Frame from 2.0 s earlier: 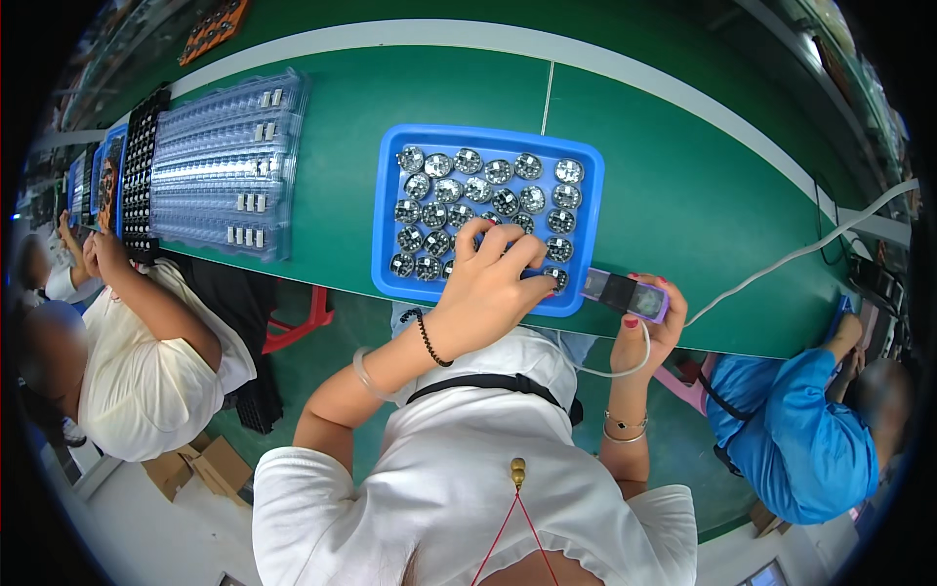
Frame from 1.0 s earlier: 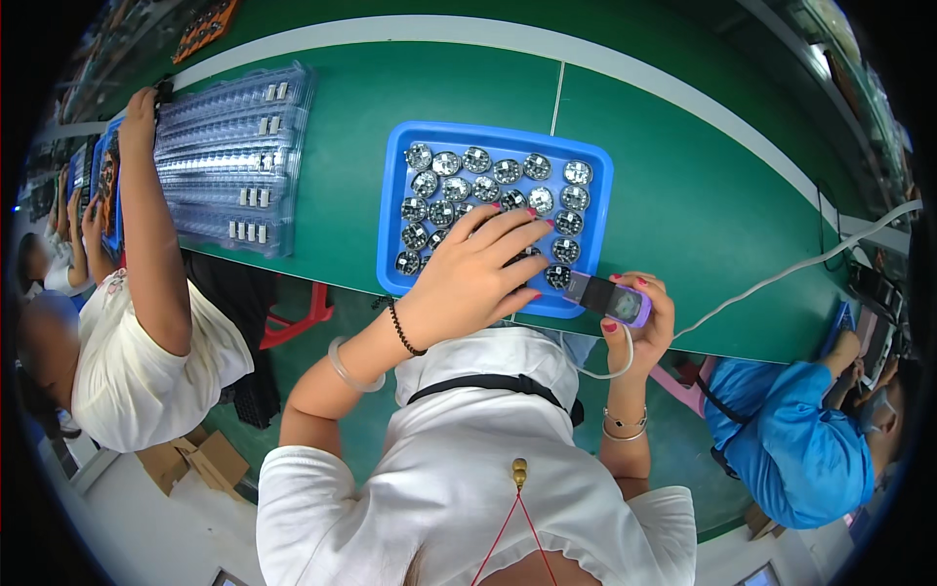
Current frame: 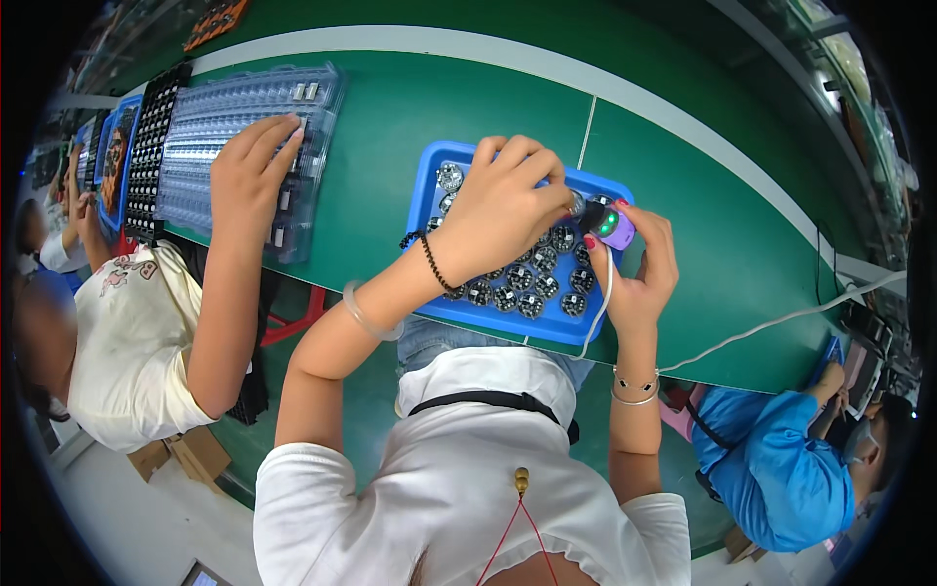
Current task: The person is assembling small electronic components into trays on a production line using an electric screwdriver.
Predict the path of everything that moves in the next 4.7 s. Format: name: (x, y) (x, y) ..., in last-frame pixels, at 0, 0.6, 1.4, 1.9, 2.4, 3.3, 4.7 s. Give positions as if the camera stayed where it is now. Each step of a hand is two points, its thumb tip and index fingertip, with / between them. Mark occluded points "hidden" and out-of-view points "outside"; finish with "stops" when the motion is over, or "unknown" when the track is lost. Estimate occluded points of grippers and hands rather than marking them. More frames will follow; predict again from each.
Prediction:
purple and black tester with white cable: (608, 224) (666, 242) (595, 294) (606, 293) (616, 286) (608, 290) (590, 259)
round metallic circuit module: (561, 239) (561, 239) (568, 245) (584, 258) (577, 246) (565, 220) (565, 220)
left hand: (558, 215)/(560, 205) (570, 216)/(574, 212) (557, 244)/(560, 241) (566, 268)/(577, 257) (561, 259)/(564, 251) (556, 284)/(549, 263) (542, 280)/(540, 237)
right hand: (591, 240)/(618, 206) (659, 258)/(699, 234) (566, 300)/(617, 283) (577, 299)/(630, 286) (594, 303)/(650, 289) (596, 303)/(626, 268) (592, 273)/(597, 233)

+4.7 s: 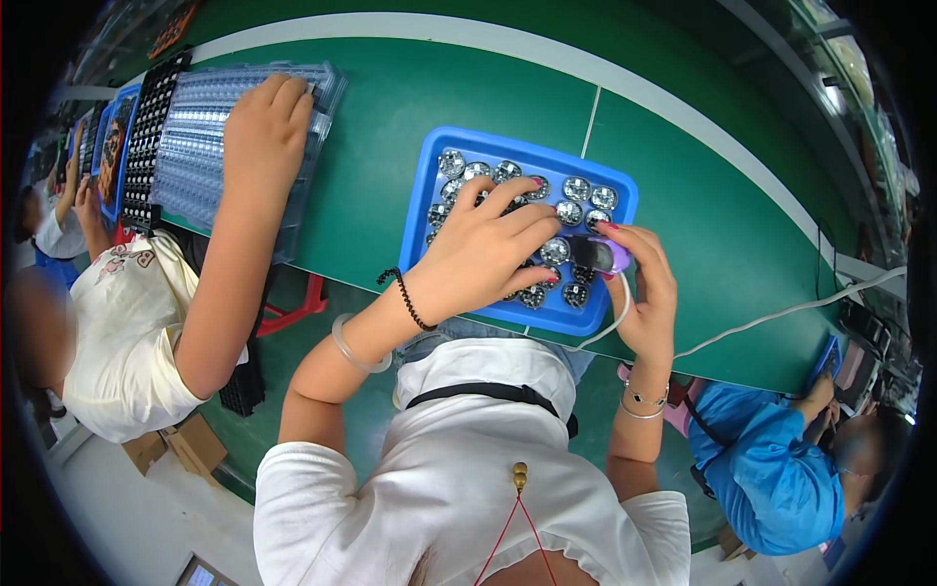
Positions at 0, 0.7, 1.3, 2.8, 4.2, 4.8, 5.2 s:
purple and black tester with white cable: (599, 255) (619, 283) (619, 289) (638, 308) (584, 327) (568, 320) (575, 327)
round metallic circuit module: (555, 251) (573, 258) (581, 260) (570, 236) stops
round metallic circuit module: hidden hidden hidden (565, 281) (543, 295) stops
left hand: (549, 275)/(549, 231) (559, 277)/(576, 242) (558, 275)/(587, 244) (546, 297)/(555, 287) (551, 272)/(556, 261) (544, 249)/(570, 230) (545, 219)/(560, 205)
right hand: (600, 269)/(607, 229) (611, 299)/(637, 269) (607, 307)/(641, 281) (638, 329)/(677, 297) (577, 345)/(600, 318) (565, 336)/(580, 310) (571, 344)/(589, 320)

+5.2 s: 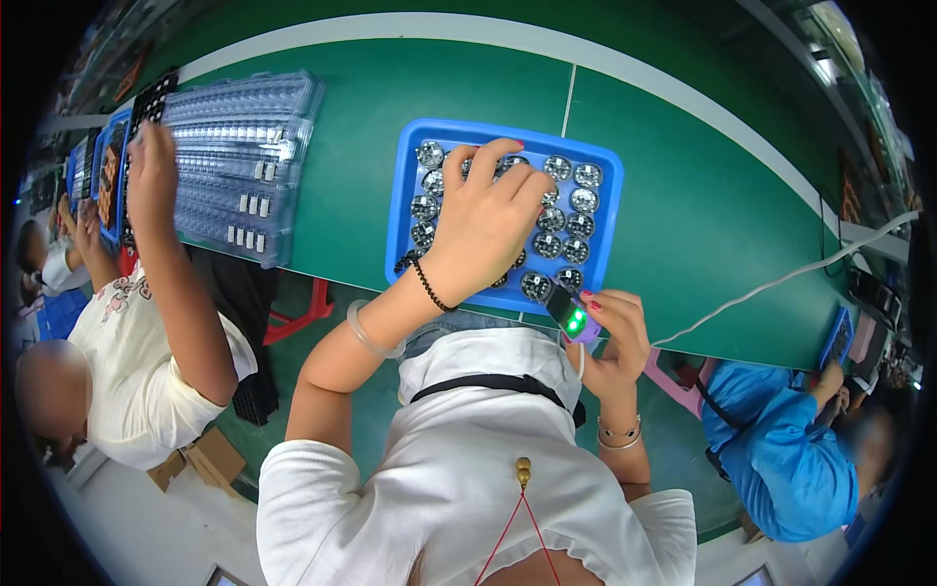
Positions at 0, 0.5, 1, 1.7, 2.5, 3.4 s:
purple and black tester with white cable: (571, 314) (579, 319) (610, 326) (625, 319) (640, 321) (608, 223)
round metallic circuit module: (536, 286) (542, 291) (568, 294) (585, 289) (551, 280) (549, 281)
left hand: (531, 206)/(545, 191) (552, 217)/(563, 204) (548, 271)/(554, 230) (553, 288)/(572, 251) (541, 297)/(543, 285) (549, 217)/(550, 206)
right hand: (569, 331)/(584, 306) (572, 333)/(596, 308) (592, 343)/(635, 314) (613, 336)/(659, 310) (631, 346)/(679, 311) (594, 243)/(620, 200)

